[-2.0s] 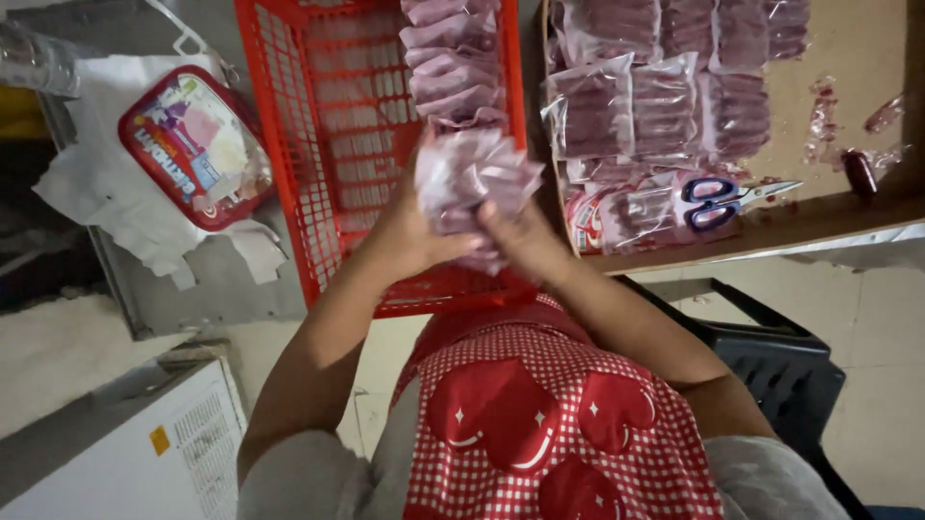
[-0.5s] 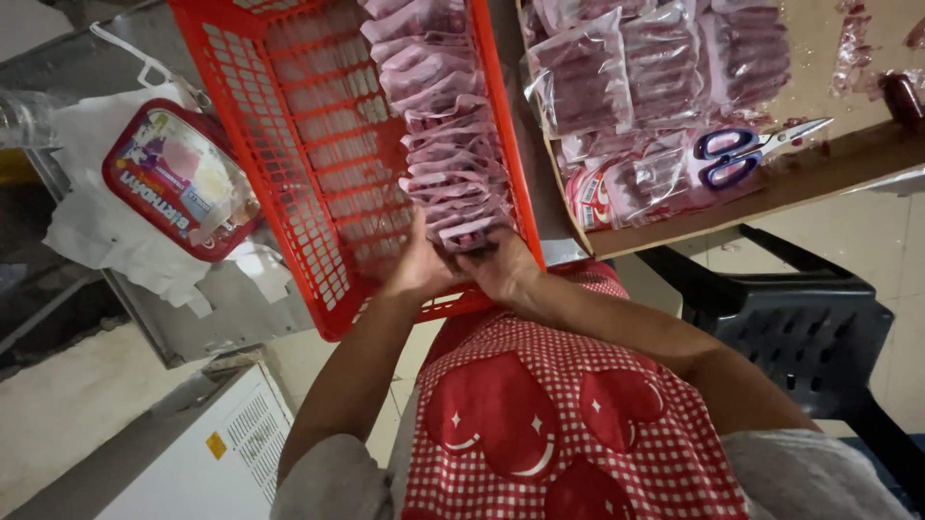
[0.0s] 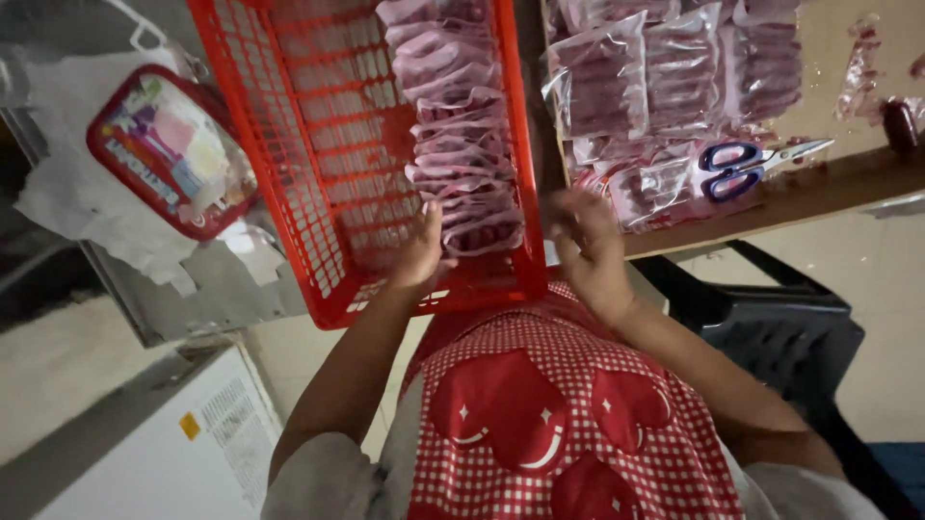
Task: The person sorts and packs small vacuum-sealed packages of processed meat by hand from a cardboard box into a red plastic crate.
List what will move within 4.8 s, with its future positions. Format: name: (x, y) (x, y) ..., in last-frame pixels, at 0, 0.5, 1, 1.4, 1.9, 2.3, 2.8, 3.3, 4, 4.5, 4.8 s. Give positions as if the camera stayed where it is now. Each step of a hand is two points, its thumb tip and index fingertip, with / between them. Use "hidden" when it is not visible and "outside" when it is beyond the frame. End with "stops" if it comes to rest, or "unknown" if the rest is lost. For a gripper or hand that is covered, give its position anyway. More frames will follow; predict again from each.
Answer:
bunch of pink sausage packs: (468, 195) (472, 203) (507, 192) (507, 192) (507, 192) (507, 192) (473, 201) (463, 190) (471, 183) stops
bunch of pink sausage packs: (679, 75) (679, 75) (679, 75) (679, 75) (688, 84) (672, 79) (664, 70) (656, 71) (659, 66) (805, 39) outside
left hand: (441, 203)/(431, 205) (438, 187)/(427, 187) (444, 191)/(406, 177) (584, 89)/(587, 44) (594, 78)/(596, 51) (473, 249)/(485, 244) (513, 249)/(520, 246) (510, 261)/(499, 258) (637, 68)/(609, 57) (785, 9)/outside (832, 6)/outside
right hand: (547, 236)/(546, 201) (531, 237)/(533, 202) (598, 216)/(590, 201) (737, 124)/(735, 110) (704, 68)/(708, 59) (689, 54)/(706, 47) (681, 37)/(710, 32) (670, 56)/(701, 43) (666, 67)/(709, 62) (843, 14)/(816, 20) outside/(917, 2)

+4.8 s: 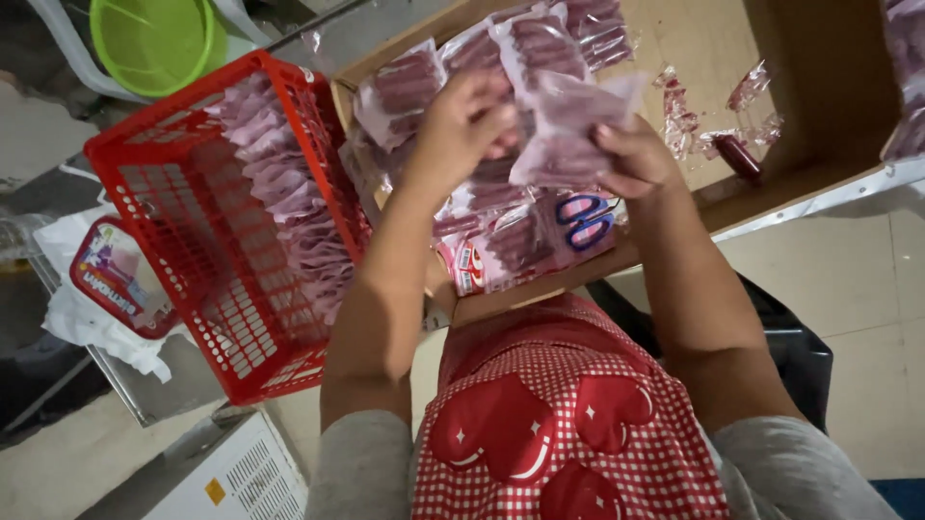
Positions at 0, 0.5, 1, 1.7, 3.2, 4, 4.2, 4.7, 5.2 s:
bunch of pink sausage packs: (572, 130) (652, 170) (637, 158) (697, 174) (712, 170) (727, 170) (709, 165) (677, 179) (617, 178)
pink sausage pack: hidden (563, 148) (563, 148) (563, 148) (563, 148) (570, 136) (562, 131) (672, 191) hidden
left hand: (507, 112)/(503, 92) (465, 153)/(447, 136) (519, 147)/(508, 141) (528, 149)/(517, 143) (532, 141)/(528, 136) (563, 144)/(557, 144) (552, 143)/(544, 143) (648, 157)/(637, 163) (622, 177)/(630, 129)
right hand: (595, 139)/(551, 104) (717, 145)/(660, 129) (745, 125)/(641, 108) (745, 159)/(703, 140) (764, 168)/(724, 163) (807, 164)/(747, 141) (791, 163)/(721, 141) (764, 166)/(650, 131) (662, 161)/(611, 160)

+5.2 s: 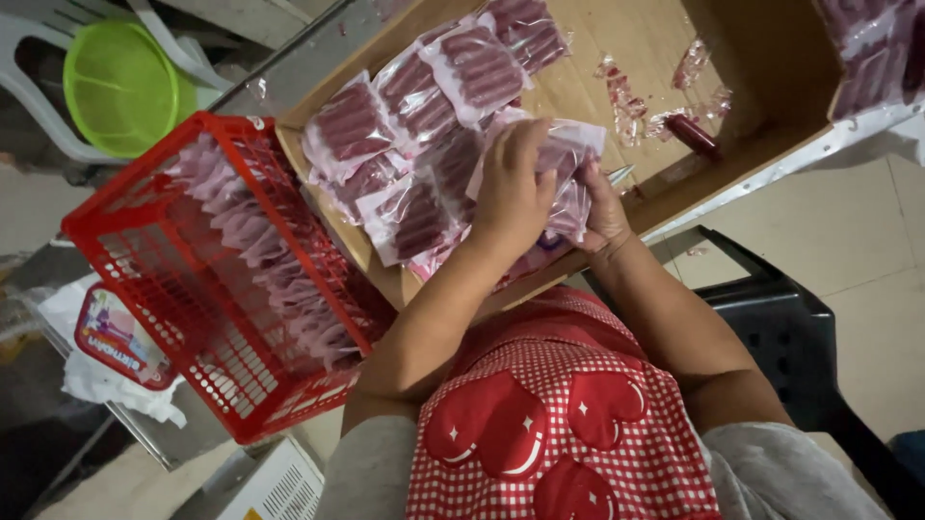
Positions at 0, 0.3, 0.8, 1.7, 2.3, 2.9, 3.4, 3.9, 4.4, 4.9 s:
bunch of pink sausage packs: (549, 170) (591, 155) (620, 148) (450, 231) (310, 303) (163, 319) (188, 256) (143, 203) (167, 205) (167, 205)
left hand: (552, 170)/(545, 123) (417, 175)/(381, 147) (400, 213)/(375, 220) (368, 233)/(376, 230) (247, 374)/(234, 295) (163, 306)/(164, 300) (170, 236)/(181, 251) (125, 201)/(148, 214) (196, 216)/(203, 214) (233, 236)/(218, 226)
right hand: (590, 147)/(548, 152) (654, 130)/(598, 106) (686, 143)/(617, 109) (495, 192)/(456, 184) (303, 275)/(334, 249) (98, 330)/(153, 294) (181, 240)/(179, 232) (146, 182)/(119, 178) (361, 198)/(357, 184) (447, 207)/(448, 194)

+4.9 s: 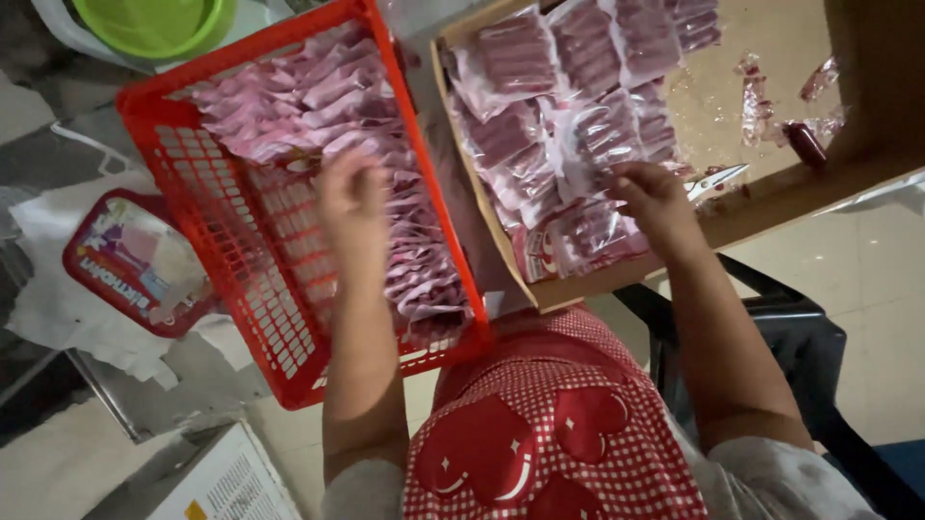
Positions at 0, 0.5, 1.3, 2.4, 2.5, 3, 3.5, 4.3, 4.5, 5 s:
bunch of pink sausage packs: (600, 144) (616, 141) (681, 150) (697, 137) (695, 147) (712, 156) (751, 169) (813, 162) (829, 156) (825, 159)
pink sausage pack: (513, 55) (513, 55) (513, 55) (513, 55) (513, 55) (513, 55) (589, 126) hidden hidden hidden
pink sausage pack: hidden hidden (576, 60) (576, 60) (576, 60) (576, 60) (576, 60) (576, 60) (577, 62) (574, 83)
left hand: (379, 169)/(363, 154) (485, 102)/(498, 72) (587, 190)/(571, 143) (667, 168)/(660, 155) (669, 183)/(661, 169) (487, 164)/(485, 171) (629, 144)/(598, 133) (584, 97)/(550, 101) (578, 86)/(564, 97) (566, 109)/(550, 113)
right hand: (618, 180)/(613, 168) (598, 202)/(587, 204) (723, 115)/(682, 125) (796, 120)/(681, 108) (722, 147)/(679, 129) (751, 138)/(719, 133) (804, 122)/(751, 111) (854, 140)/(789, 127) (842, 143)/(816, 130) (833, 155)/(812, 134)

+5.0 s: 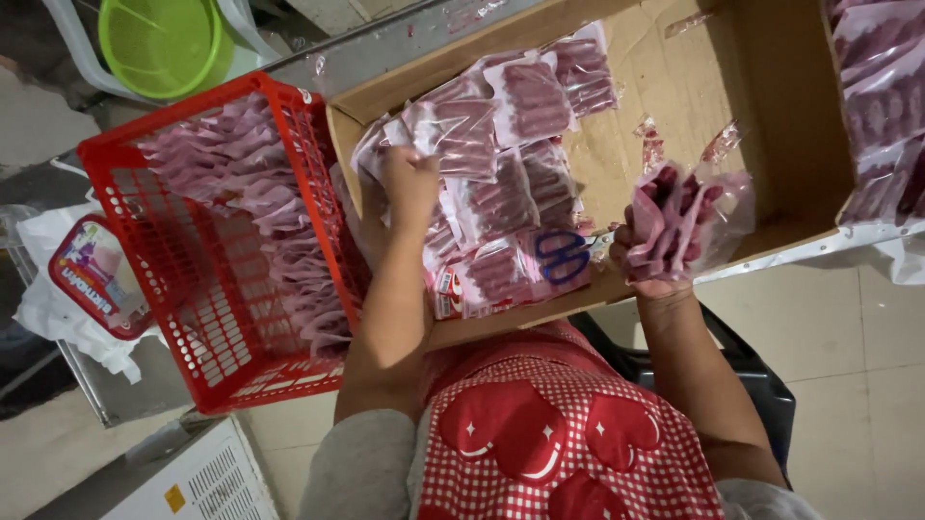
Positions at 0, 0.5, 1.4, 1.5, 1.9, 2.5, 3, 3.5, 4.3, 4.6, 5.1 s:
bunch of pink sausage packs: (682, 221) (660, 212) (704, 227) (713, 231) (708, 237) (595, 183) (452, 253) (258, 367) (186, 282) (213, 260) (218, 234)
pink sausage pack: (530, 98) (530, 98) (530, 98) (527, 89) (522, 91) (556, 176) hidden hidden hidden hidden hidden
left hand: (442, 161)/(431, 164) (451, 136)/(443, 136) (536, 120)/(514, 111) (510, 110)/(482, 101) (510, 86)/(502, 89) (546, 167)/(542, 176) (418, 281)/(403, 227) (273, 417)/(216, 389) (153, 317)/(144, 267) (199, 291)/(205, 249) (236, 272)/(216, 214)
right hand: (694, 217)/(666, 196) (688, 186)/(680, 206) (747, 250)/(737, 257) (779, 255)/(768, 261) (801, 282)/(789, 282) (651, 320)/(640, 318) (421, 300)/(408, 301) (304, 331)/(288, 338) (213, 242)/(212, 261) (244, 249)/(241, 261) (233, 250)/(225, 259)

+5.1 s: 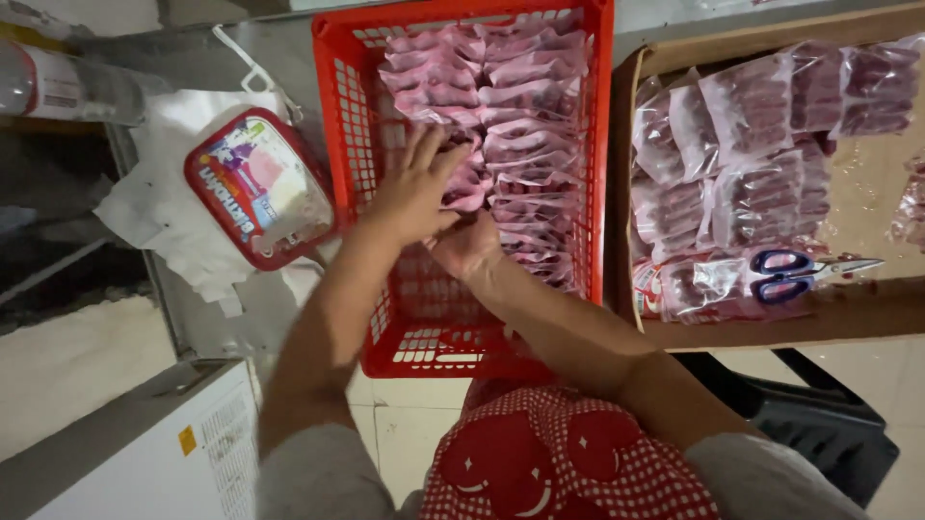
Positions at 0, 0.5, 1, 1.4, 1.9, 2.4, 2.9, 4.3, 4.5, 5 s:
bunch of pink sausage packs: (877, 90) (877, 90) (877, 90) (877, 90) (877, 90) (870, 91) (878, 100) outside outside outside
pink sausage pack: hidden hidden hidden hidden (744, 110) (744, 110) (744, 110) (756, 99) (788, 100) outside
left hand: (455, 221)/(462, 149) (425, 202)/(416, 191) (442, 206)/(423, 209) (448, 202)/(442, 201) (513, 231)/(478, 211) (756, 153)/(765, 129) (739, 89)/(722, 93) (765, 73)/(733, 72) (801, 83)/(783, 84) outside
right hand: (459, 195)/(449, 204) (466, 206)/(443, 211) (494, 193)/(465, 207) (633, 266)/(590, 252) (913, 169)/(915, 160) (894, 77)/(911, 81) (883, 97)/(897, 99) outside outside outside

